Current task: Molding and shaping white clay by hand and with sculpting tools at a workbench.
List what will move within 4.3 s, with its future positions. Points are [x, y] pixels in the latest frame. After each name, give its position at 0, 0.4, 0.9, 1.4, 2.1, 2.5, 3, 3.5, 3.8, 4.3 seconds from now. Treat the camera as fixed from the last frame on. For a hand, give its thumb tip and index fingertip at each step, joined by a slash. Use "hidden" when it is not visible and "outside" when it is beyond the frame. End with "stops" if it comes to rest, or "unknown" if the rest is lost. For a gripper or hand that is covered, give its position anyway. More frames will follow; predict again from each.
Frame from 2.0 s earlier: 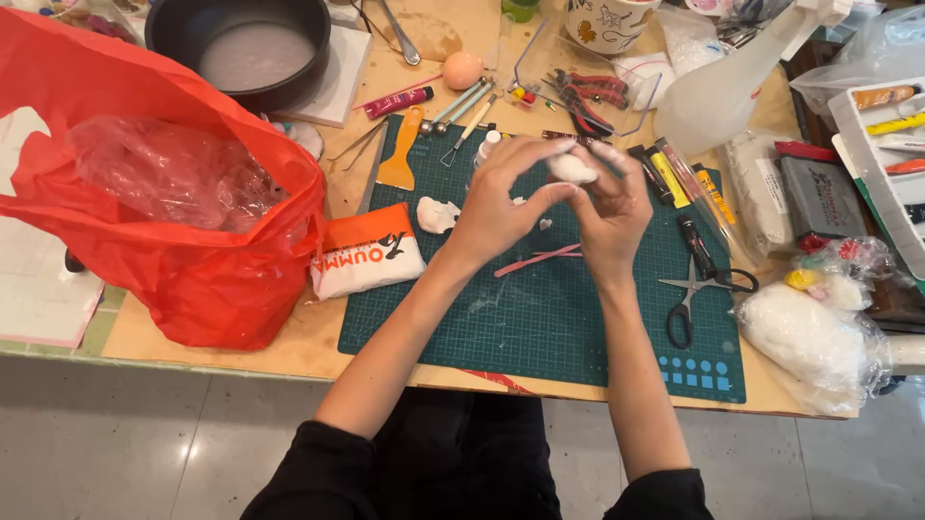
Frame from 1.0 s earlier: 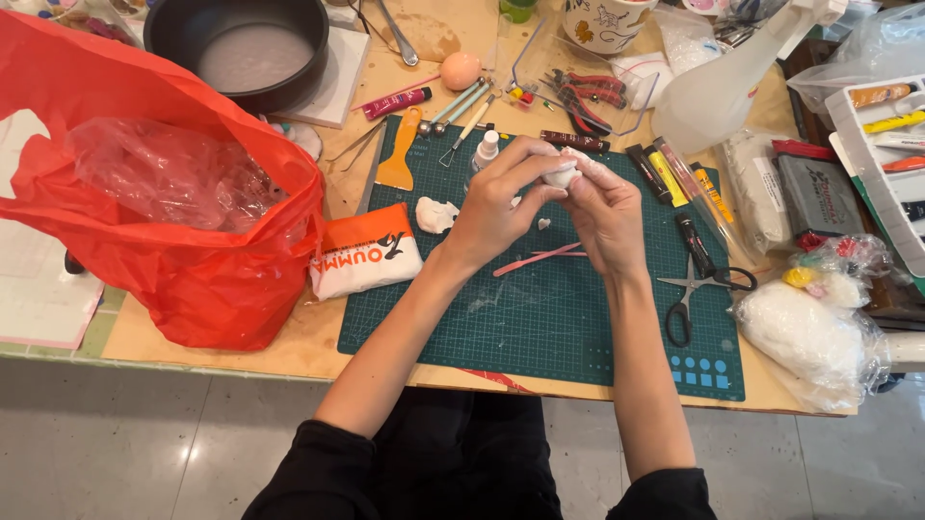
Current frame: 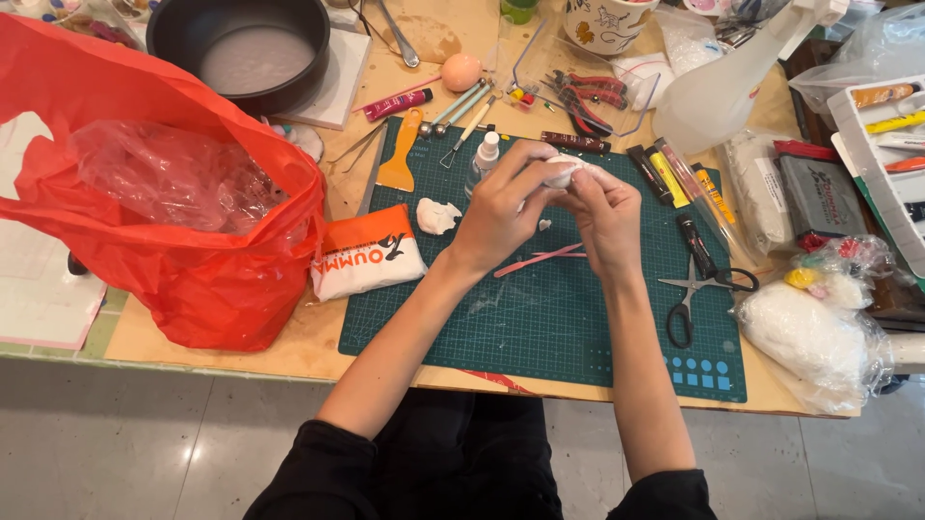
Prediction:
left hand: [555, 189]/[564, 167] [556, 187]/[564, 166] [553, 185]/[562, 164] [551, 187]/[560, 165] [552, 188]/[559, 166] [561, 189]/[559, 155] [562, 190]/[562, 157] [557, 180]/[556, 155] [554, 180]/[558, 154] [539, 162]/[547, 156]

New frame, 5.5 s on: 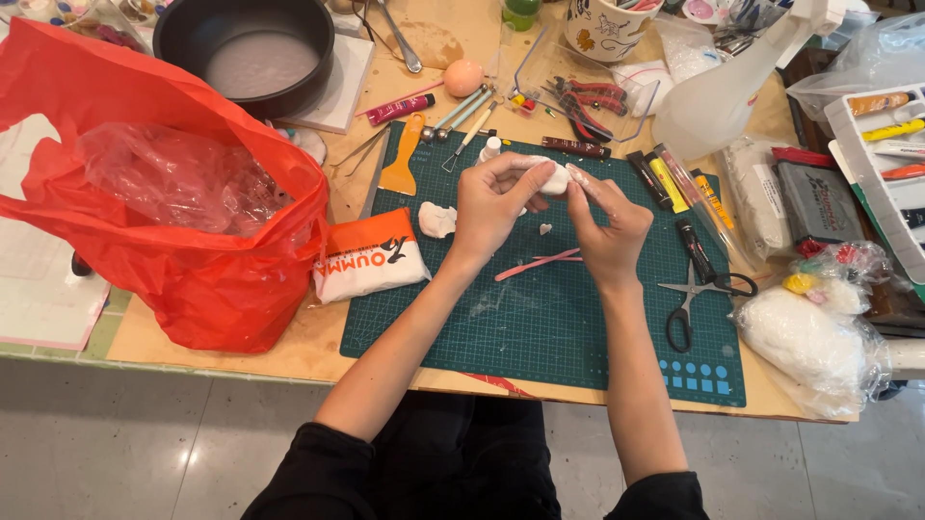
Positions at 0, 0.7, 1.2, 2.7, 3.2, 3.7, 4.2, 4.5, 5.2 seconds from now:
left hand: [545, 170]/[551, 167] [545, 169]/[549, 166] [541, 165]/[547, 162] [539, 157]/[550, 166] [548, 171]/[552, 156] [542, 163]/[535, 174] [536, 157]/[543, 164] [563, 188]/[555, 151] [557, 182]/[554, 153]
right hand: [574, 186]/[575, 166] [572, 187]/[581, 160] [571, 184]/[578, 171] [572, 179]/[555, 155] [579, 175]/[570, 150] [557, 183]/[545, 163] [576, 175]/[555, 160] [595, 168]/[564, 160] [588, 172]/[566, 153]

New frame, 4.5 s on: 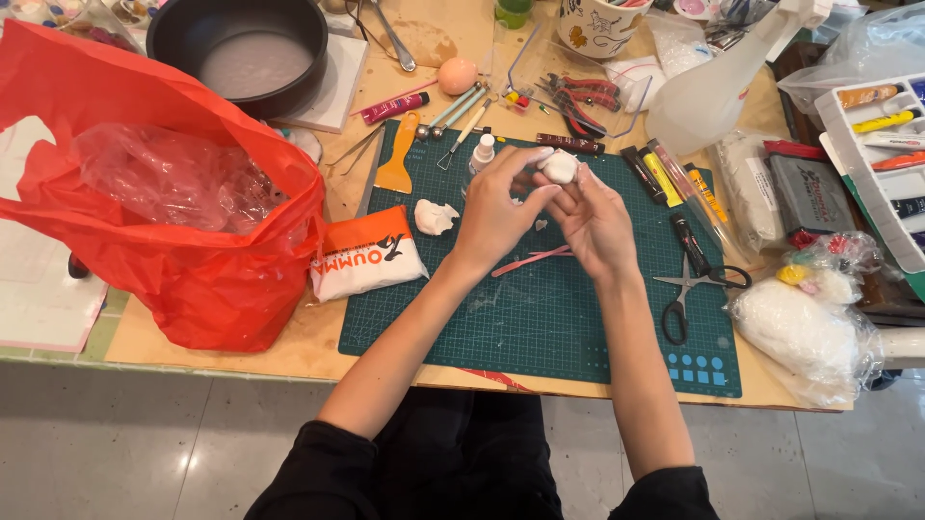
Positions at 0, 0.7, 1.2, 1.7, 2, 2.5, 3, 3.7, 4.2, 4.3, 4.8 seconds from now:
left hand: [555, 187]/[547, 151] [549, 181]/[545, 153] [555, 186]/[548, 165] [557, 170]/[554, 164] [567, 168]/[562, 163] [561, 161]/[564, 156] [559, 167]/[569, 156] [556, 168]/[564, 159] [565, 165]/[565, 144] [561, 165]/[567, 142] [573, 167]/[563, 153]
right hand: [587, 167]/[556, 159] [580, 171]/[558, 152] [584, 171]/[559, 162] [578, 167]/[544, 149] [599, 162]/[557, 145] [591, 169]/[562, 158] [587, 171]/[567, 165] [580, 175]/[564, 165] [566, 177]/[554, 162] [568, 174]/[551, 166] [575, 175]/[551, 151]

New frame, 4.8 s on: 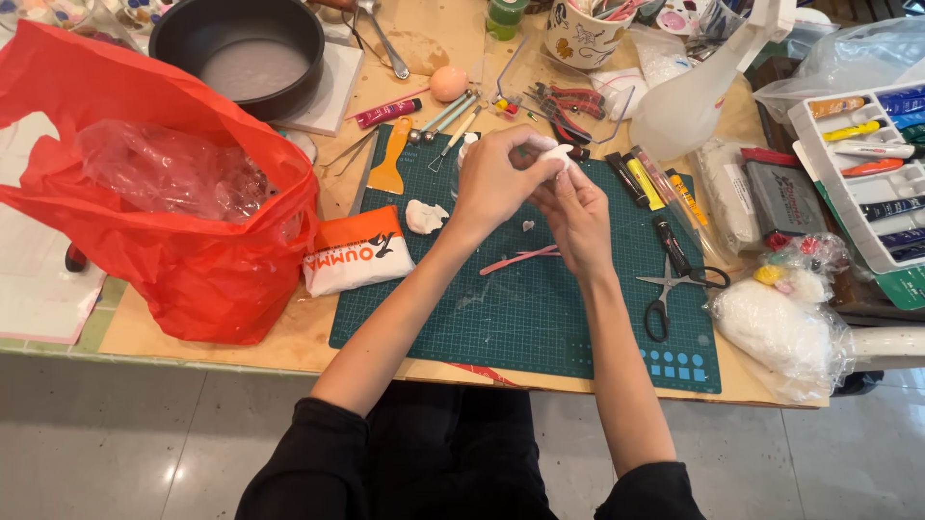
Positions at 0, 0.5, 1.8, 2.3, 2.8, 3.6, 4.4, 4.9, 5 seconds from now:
white clay figure: [556, 157] [555, 168] [621, 182] [585, 197] [568, 201] [577, 197] stops
pink sculpting tool with curved tip: [519, 259] [519, 259] [534, 252] [536, 142] [530, 137] [542, 157] stops
left hand: [560, 162]/[551, 149] [563, 156]/[556, 151] [522, 268]/[512, 255] [554, 157]/[543, 144] [550, 139]/[550, 136] [565, 160]/[562, 167] stops
right hand: [562, 170]/[540, 148] [578, 169]/[547, 161] [653, 182]/[616, 163] [585, 201]/[577, 176] [564, 207]/[562, 180] stops

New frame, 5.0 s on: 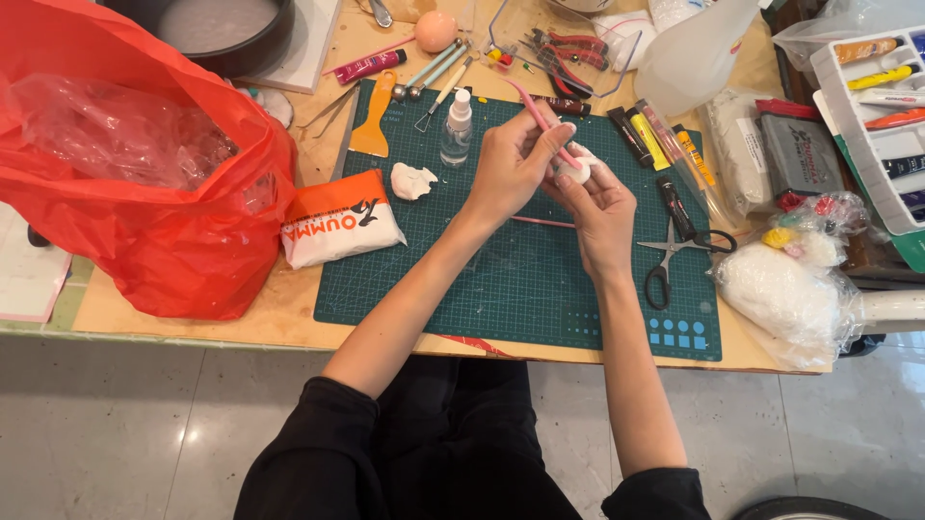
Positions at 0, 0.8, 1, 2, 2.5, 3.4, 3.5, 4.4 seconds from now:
white clay figure: [575, 166] [582, 171] [579, 174] [581, 176] [580, 175] [594, 170] [592, 171] [586, 180]
left hand: [568, 128]/[564, 137] [555, 115]/[555, 128] [560, 116]/[558, 132] [562, 111]/[564, 127] [560, 109]/[559, 130] [549, 112]/[550, 131] [557, 118]/[558, 132] [573, 137]/[569, 146]
right hand: [562, 178]/[565, 144] [574, 181]/[576, 144] [569, 183]/[574, 143] [574, 184]/[574, 144] [573, 184]/[573, 144] [607, 170]/[579, 149] [610, 172]/[577, 157] [606, 175]/[568, 171]

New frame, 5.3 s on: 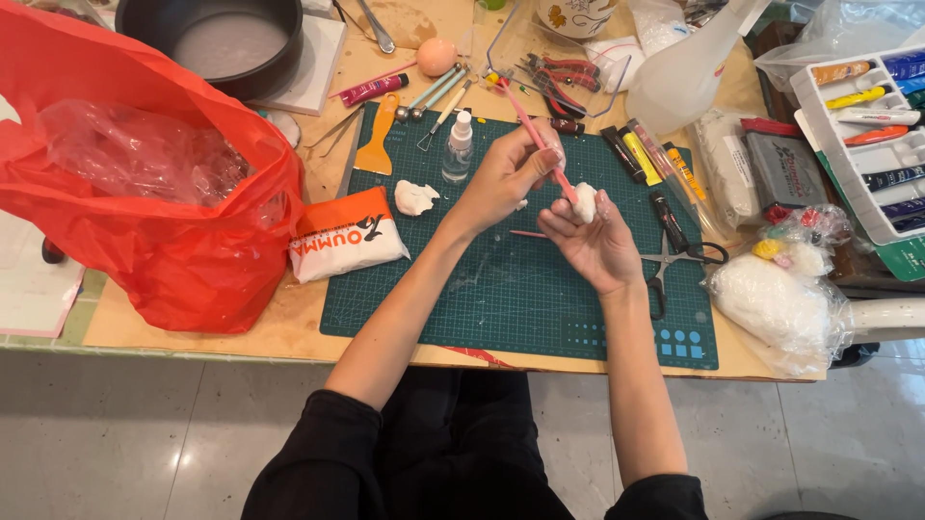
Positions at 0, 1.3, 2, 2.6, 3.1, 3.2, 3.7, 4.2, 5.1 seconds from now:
white clay figure: [584, 202] [591, 198] [611, 181] [612, 183] [613, 182] [618, 181] [632, 171] [583, 150] [582, 164]
pink sculpting tool with curved tip: [538, 139] [562, 168] [550, 169] [541, 162] [545, 162] [545, 163] [560, 245] stops
left hand: [558, 151]/[554, 162] [579, 181]/[572, 186] [575, 161]/[568, 176] [564, 152]/[556, 169] [569, 153]/[561, 171] [562, 151]/[555, 169] [578, 193]/[559, 190] [566, 160]/[567, 139] [561, 165]/[564, 151]
right hand: [606, 193]/[569, 195] [616, 190]/[582, 192] [624, 183]/[609, 175] [618, 186]/[609, 175] [621, 186]/[610, 175] [628, 185]/[617, 169] [648, 172]/[624, 157] [605, 145]/[564, 143] [598, 167]/[571, 157]

